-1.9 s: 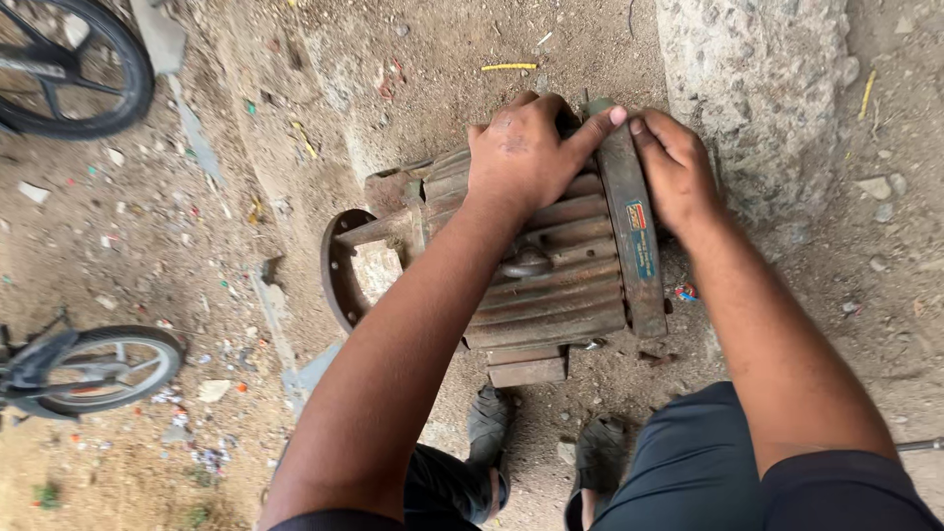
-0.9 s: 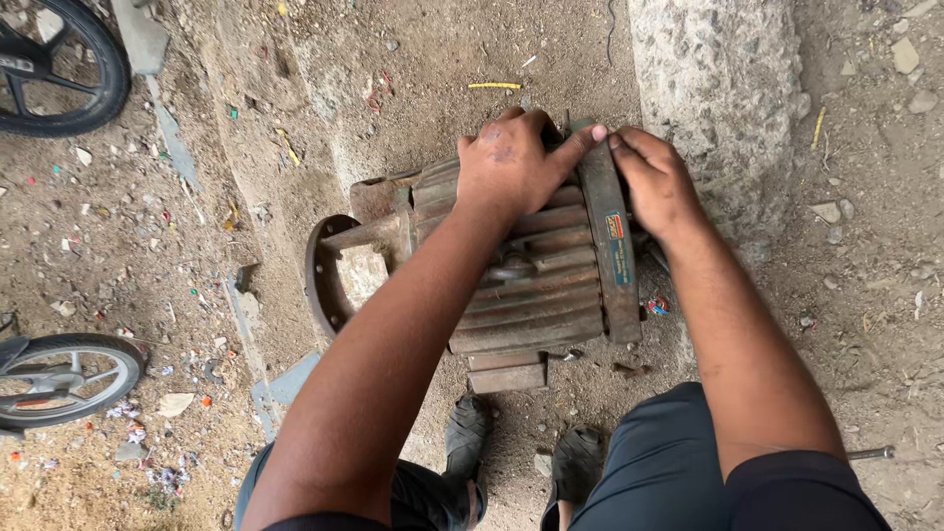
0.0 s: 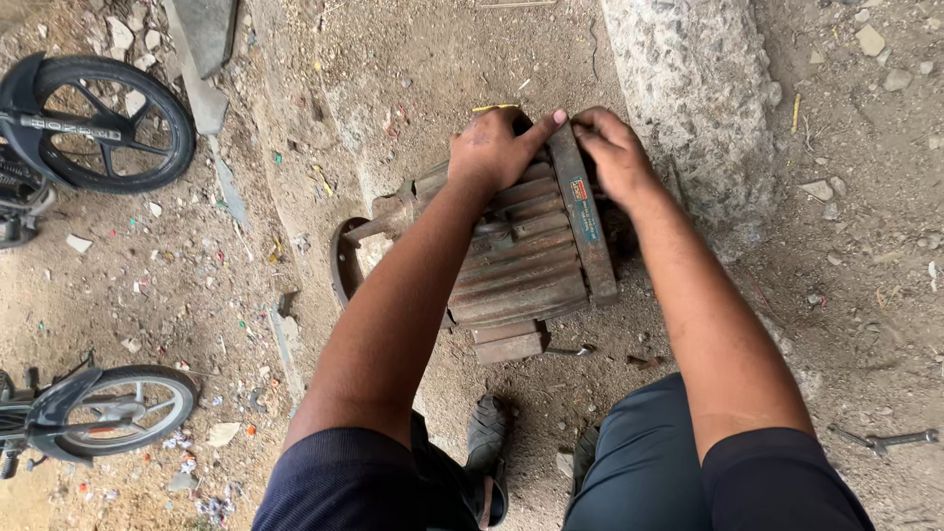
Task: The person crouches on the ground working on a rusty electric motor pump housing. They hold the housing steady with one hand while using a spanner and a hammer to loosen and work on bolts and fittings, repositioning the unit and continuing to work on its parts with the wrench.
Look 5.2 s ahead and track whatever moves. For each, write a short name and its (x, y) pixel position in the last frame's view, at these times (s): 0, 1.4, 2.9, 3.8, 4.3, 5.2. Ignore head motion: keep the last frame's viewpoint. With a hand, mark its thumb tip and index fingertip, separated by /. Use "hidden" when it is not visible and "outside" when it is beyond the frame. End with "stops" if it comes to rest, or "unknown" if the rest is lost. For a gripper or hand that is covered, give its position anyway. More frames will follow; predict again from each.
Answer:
left hand: (567, 117)/(524, 133) (564, 114)/(524, 132) (564, 101)/(519, 116) stops
right hand: (574, 129)/(568, 132) (576, 121)/(565, 137) (573, 108)/(562, 115) (570, 108)/(560, 107) (574, 114)/(562, 111) (577, 109)/(566, 115)

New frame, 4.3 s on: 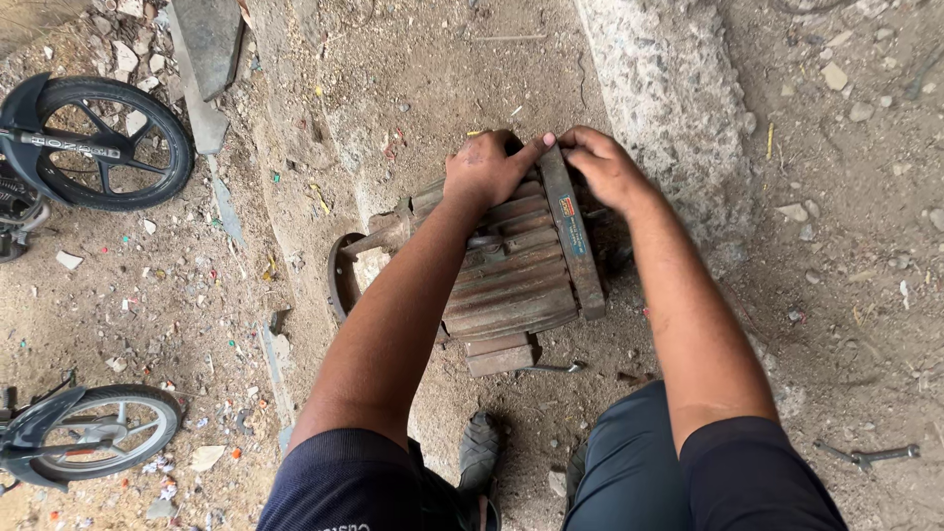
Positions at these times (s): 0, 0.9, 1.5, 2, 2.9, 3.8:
left hand: (555, 140)/(513, 151) (556, 140)/(517, 156) (549, 139)/(513, 147) (524, 143)/(492, 140) (567, 330)/(593, 302) (567, 324)/(586, 279)
right hand: (566, 154)/(555, 151) (568, 150)/(559, 155) outside (691, 313)/(701, 310) (593, 295)/(594, 282) (574, 289)/(572, 265)

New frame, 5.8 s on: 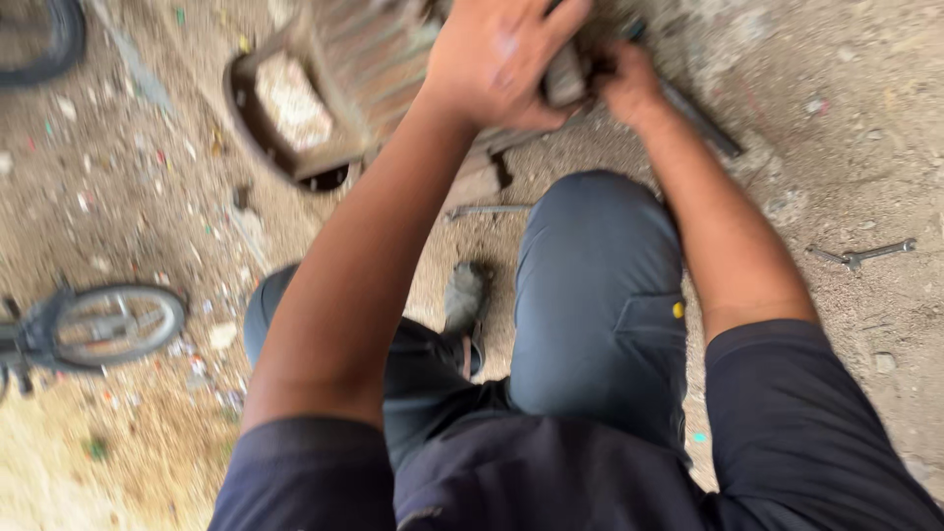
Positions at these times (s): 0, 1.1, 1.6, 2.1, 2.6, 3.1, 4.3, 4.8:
left hand: (556, 122)/(569, 10) (537, 113)/(550, 16) (535, 118)/(548, 21) (527, 120)/(559, 15) (539, 126)/(563, 15) (539, 125)/(563, 12) (545, 126)/(565, 16) (544, 130)/(567, 21)
right hand: (576, 72)/(559, 37) (552, 70)/(549, 68) (553, 74)/(550, 67) (553, 71)/(554, 73) (557, 64)/(556, 56) (552, 73)/(551, 65) stops

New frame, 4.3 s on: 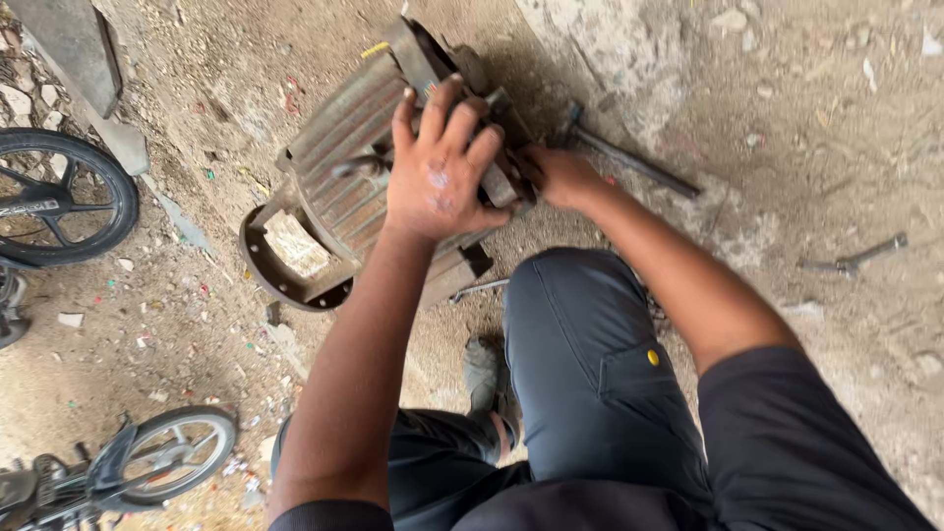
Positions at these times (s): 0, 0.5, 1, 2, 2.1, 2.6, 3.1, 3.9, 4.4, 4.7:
small rusty bolt: hidden (526, 165) hidden hidden hidden hidden hidden (567, 181) (594, 232) (607, 245)
right hand: (512, 165)/(510, 154) (513, 163)/(508, 155) (513, 164)/(515, 156) (517, 167)/(516, 156) (516, 167)/(517, 155) (504, 157)/(508, 171) (513, 169)/(515, 158) (551, 184)/(555, 174) (584, 251)/(577, 220) (605, 259)/(604, 235)

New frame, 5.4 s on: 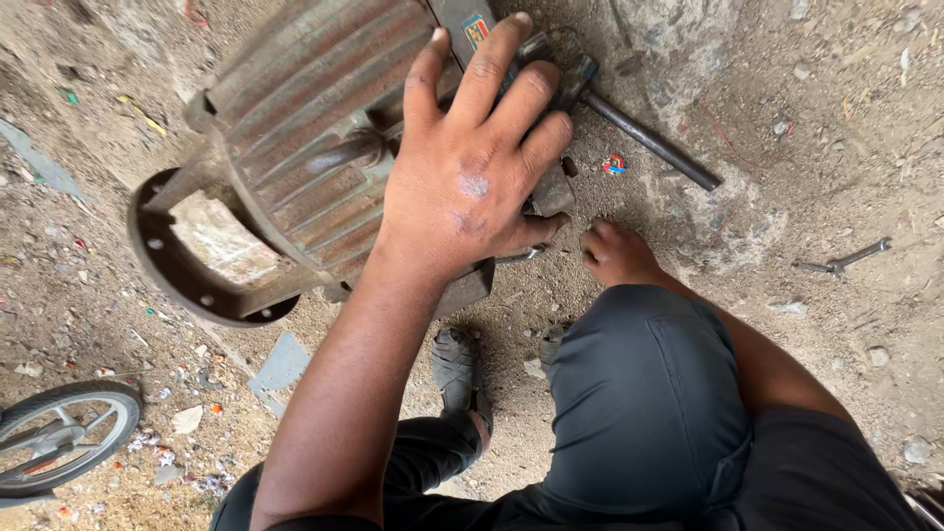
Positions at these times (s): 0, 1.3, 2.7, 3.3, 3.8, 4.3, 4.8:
left hand: (546, 230)/(549, 125) (526, 139)/(497, 60) (527, 137)/(504, 59) (539, 132)/(513, 56) (544, 129)/(521, 52) (547, 132)/(526, 46) (539, 132)/(522, 52)
right hand: (582, 248)/(585, 234) (475, 4)/outside (436, 17)/outside outside outside outside outside

